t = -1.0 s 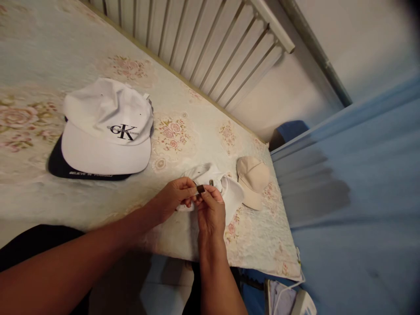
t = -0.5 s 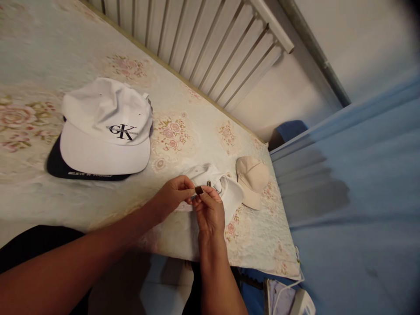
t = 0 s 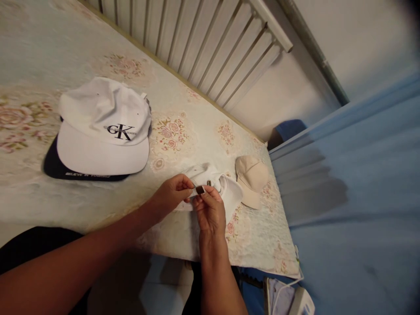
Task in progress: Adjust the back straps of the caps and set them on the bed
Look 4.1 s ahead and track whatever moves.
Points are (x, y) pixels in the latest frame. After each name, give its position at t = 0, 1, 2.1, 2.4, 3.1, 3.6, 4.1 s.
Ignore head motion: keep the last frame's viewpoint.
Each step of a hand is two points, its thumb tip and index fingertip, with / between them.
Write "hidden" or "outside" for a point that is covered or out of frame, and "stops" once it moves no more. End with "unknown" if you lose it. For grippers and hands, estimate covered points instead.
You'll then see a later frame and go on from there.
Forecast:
white baseball cap with small polo logo: (214, 185) (212, 183) (206, 192) stops
left hand: (195, 191)/(192, 189) (192, 191)/(190, 191) (154, 197)/(158, 195) (156, 202)/(157, 201) stops

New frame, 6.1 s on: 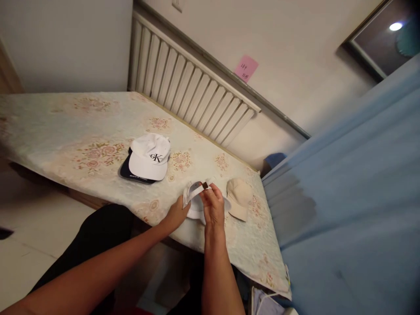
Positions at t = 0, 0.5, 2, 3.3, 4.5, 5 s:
white baseball cap with small polo logo: (202, 198) (210, 182) (213, 190) (210, 190) (208, 191) (206, 190)
left hand: (189, 202)/(188, 197) (192, 188)/(190, 170) (222, 215)/(222, 206) (218, 213)/(216, 204) (209, 215)/(204, 209) (208, 214)/(203, 205)
right hand: (208, 189)/(210, 184) (229, 186)/(230, 186) (228, 209)/(227, 212) (226, 209)/(225, 206) (215, 216)/(224, 208) (212, 216)/(221, 207)

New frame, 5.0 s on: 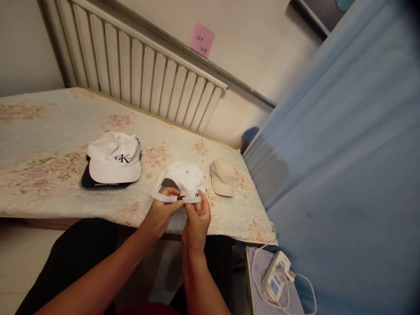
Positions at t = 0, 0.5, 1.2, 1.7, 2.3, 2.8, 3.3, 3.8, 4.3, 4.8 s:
left hand: (184, 201)/(178, 194) (183, 200)/(178, 193) (185, 203)/(180, 197) (187, 204)/(184, 199) (186, 206)/(185, 202) (185, 207)/(185, 202) (186, 206)/(181, 197) (185, 202)/(182, 204) stops
right hand: (188, 202)/(199, 191) (193, 202)/(202, 193) (188, 202)/(191, 195) (192, 200)/(194, 193) (193, 201)/(194, 196) (193, 202)/(194, 198) (192, 202)/(194, 196) (191, 205)/(197, 200) (193, 204)/(204, 193) (192, 204)/(202, 194)

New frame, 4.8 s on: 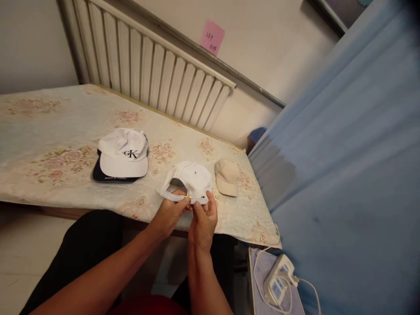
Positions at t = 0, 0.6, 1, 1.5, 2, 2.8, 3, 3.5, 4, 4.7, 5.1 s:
white baseball cap with small polo logo: (188, 179) (187, 179) (187, 178) (215, 192) (194, 201) (188, 210) stops
left hand: (193, 198)/(187, 200) (189, 195)/(186, 195) (191, 193)/(188, 193) (199, 178)/(201, 180) (186, 212)/(182, 220) (174, 210)/(172, 209) (176, 211)/(172, 211) (177, 212)/(173, 211) (176, 212)/(170, 212) (174, 204)/(171, 210) (173, 209)/(169, 214)
right hand: (198, 201)/(208, 192) (204, 200)/(211, 195) (199, 192)/(199, 187) (210, 182)/(210, 179) (191, 194)/(192, 195) (179, 211)/(178, 198) (178, 213)/(176, 200) (179, 211)/(177, 200) (179, 213)/(182, 204) (180, 211)/(180, 202) (176, 213)/(178, 204)

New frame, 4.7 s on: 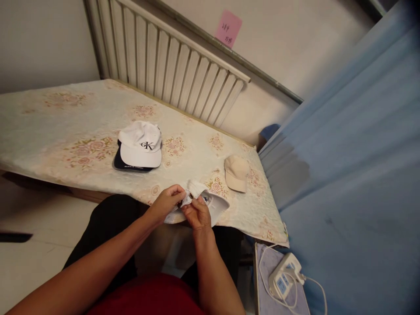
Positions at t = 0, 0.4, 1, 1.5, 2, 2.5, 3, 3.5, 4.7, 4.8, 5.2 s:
white baseball cap with small polo logo: (198, 200) (197, 200) (197, 200) (196, 201) (196, 201) (195, 200) (197, 200) (196, 194) (202, 176) (203, 178) (205, 185)
left hand: (187, 193)/(184, 198) (186, 198)/(182, 201) (184, 198)/(180, 201) (187, 198)/(181, 198) (182, 197)/(181, 200) (181, 197)/(181, 201) (176, 207)/(179, 191) (171, 196)/(174, 181) (181, 178)/(187, 164) (184, 179)/(189, 165) (182, 180)/(188, 168)
right hand: (192, 200)/(192, 191) (189, 201)/(190, 193) (184, 202)/(186, 194) (185, 203)/(187, 194) (187, 202)/(187, 193) (187, 196)/(186, 201) (188, 192)/(189, 195) (195, 185)/(197, 187) (221, 177)/(221, 173) (224, 176)/(221, 173) (228, 178)/(227, 176)

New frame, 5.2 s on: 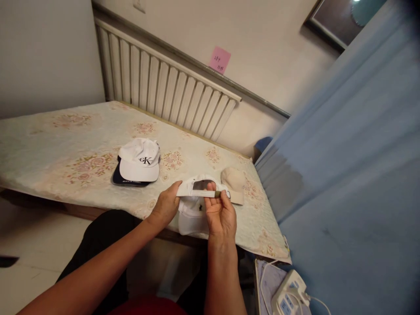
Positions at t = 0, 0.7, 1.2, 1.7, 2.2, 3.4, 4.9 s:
white baseball cap with small polo logo: (199, 198) (200, 200) (207, 206) (211, 202) (216, 199) (190, 185) (181, 179)
left hand: (178, 193)/(184, 181) (188, 204)/(191, 190) (189, 208)/(191, 205) (186, 211)/(188, 211) (178, 213)/(185, 206) (173, 174)/(189, 177) (179, 176)/(185, 176)
right hand: (222, 190)/(220, 188) (209, 195)/(207, 194) (199, 200)/(198, 197) (214, 199)/(210, 195) (221, 200)/(220, 193) (203, 183)/(198, 179) unknown

